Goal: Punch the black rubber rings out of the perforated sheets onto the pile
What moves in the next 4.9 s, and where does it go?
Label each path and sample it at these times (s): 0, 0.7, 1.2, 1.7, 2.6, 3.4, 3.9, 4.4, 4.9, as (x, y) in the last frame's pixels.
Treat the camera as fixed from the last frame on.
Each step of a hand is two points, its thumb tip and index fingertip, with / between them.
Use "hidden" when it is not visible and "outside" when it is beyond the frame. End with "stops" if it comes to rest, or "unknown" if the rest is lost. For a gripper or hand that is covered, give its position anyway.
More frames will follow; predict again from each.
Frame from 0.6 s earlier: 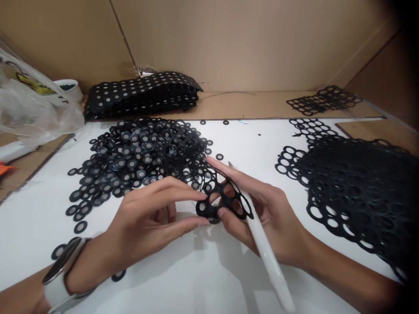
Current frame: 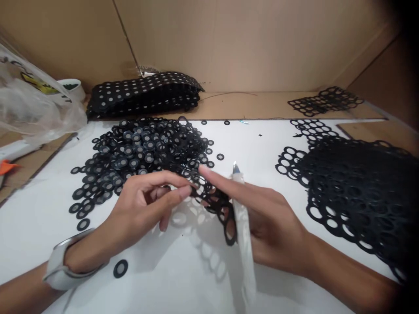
white craft knife: (244, 234) (260, 215) (250, 229) (252, 227) (244, 238) (246, 234) (245, 233) (238, 236) (257, 220)
black rubber lattice with empty holes: (209, 194) (219, 172) (219, 178) (220, 178) (210, 193) (213, 196) (212, 189) (209, 194) (202, 172)
left hand: (189, 185)/(185, 193) (187, 192)/(189, 185) (203, 215)/(205, 199) (200, 203)/(200, 194) (204, 211)/(207, 200) (199, 217)/(212, 205) (200, 213)/(200, 201) unknown
right hand: (216, 226)/(202, 169) (219, 183)/(215, 167) (211, 200)/(210, 183) (211, 193)/(217, 194) (210, 210)/(202, 172) (212, 207)/(200, 172) (209, 202)/(197, 175) (213, 211)/(198, 174) (210, 202)/(202, 166)

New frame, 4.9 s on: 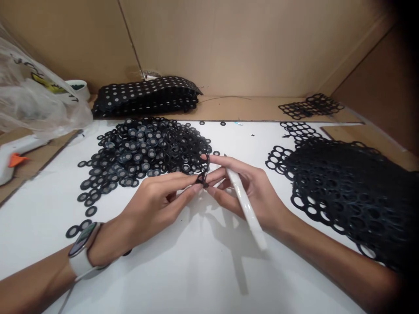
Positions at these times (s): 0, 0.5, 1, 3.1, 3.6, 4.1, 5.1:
white craft knife: (245, 202) (245, 200) (248, 207) (223, 155) (228, 158) (243, 153) hidden
black rubber lattice with empty holes: (200, 164) (200, 159) (207, 161) (218, 143) (217, 146) (223, 148) hidden
left hand: (196, 187)/(203, 189) (195, 182)/(193, 178) (198, 190)/(208, 183) (214, 312)/outside unknown
right hand: (207, 189)/(201, 159) (203, 190)/(204, 157) (204, 195)/(204, 159) (219, 148)/(218, 141) (220, 150)/(218, 146) (223, 148)/(220, 149) outside

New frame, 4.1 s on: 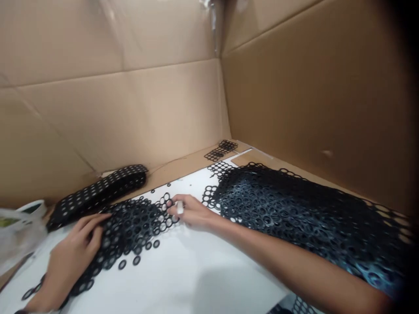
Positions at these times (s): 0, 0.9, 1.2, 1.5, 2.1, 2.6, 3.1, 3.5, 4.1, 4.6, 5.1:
white craft knife: (180, 208) (343, 183) (177, 197) (117, 192) (122, 184) (120, 180) (120, 178) (103, 154) (176, 203) (178, 247) (176, 249)
black rubber sheet filled with rings: (100, 189) (100, 189) (100, 189) (100, 189) (100, 193) (101, 193) (102, 193) (109, 161) (196, 238) (170, 258) (163, 265)
left hand: (96, 228)/(105, 217) (97, 228)/(110, 217) (114, 227)/(109, 217) (116, 228)/(111, 218) (117, 227)/(113, 217) (117, 226)/(113, 218) (117, 227)/(113, 218) (117, 226)/(112, 217) (115, 227)/(111, 218) (110, 226)/(109, 212) (127, 246)/(143, 232)
right hand: (161, 213)/(163, 212) (301, 173)/(307, 169) (166, 188)/(171, 179) (108, 194)/(111, 183) (107, 187)/(109, 182) (105, 183)/(108, 178) (102, 181)/(107, 176) (82, 153)/(89, 145) (139, 225)/(150, 217) (159, 248)/(162, 237) (155, 247)/(160, 239)

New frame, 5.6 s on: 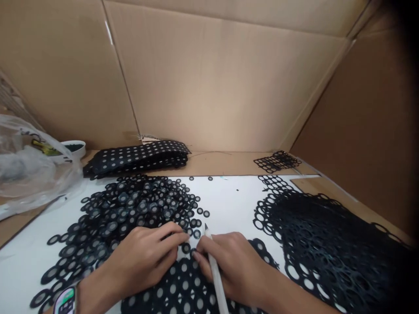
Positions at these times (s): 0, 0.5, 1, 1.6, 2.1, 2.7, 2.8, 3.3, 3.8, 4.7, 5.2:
white craft knife: (217, 275) (222, 269) (224, 271) (236, 269) (249, 247) (250, 259) (250, 261) (243, 280) (234, 271) (241, 282) (237, 275)
black rubber sheet filled with rings: (193, 281) (198, 277) (200, 282) (209, 284) (216, 268) (223, 275) (222, 275) (223, 275) (220, 272) stops
left hand: (174, 242)/(189, 238) (187, 254)/(191, 248) (175, 249)/(189, 251) (187, 262)/(188, 255) (191, 264)/(172, 268) (185, 253)/(177, 262) (184, 250)/(180, 256) (182, 250)/(187, 249) (178, 248)/(188, 243) (180, 250)/(188, 245) (182, 251)/(189, 246)
right hand: (194, 258)/(200, 257) (211, 258)/(195, 253) (209, 257)/(194, 242) (215, 245)/(206, 243) (229, 229)/(215, 213) (218, 252)/(205, 266) (215, 256)/(205, 266) (207, 265)/(199, 271) (210, 267)/(201, 280) (209, 272)/(211, 278) (212, 265)/(205, 278)

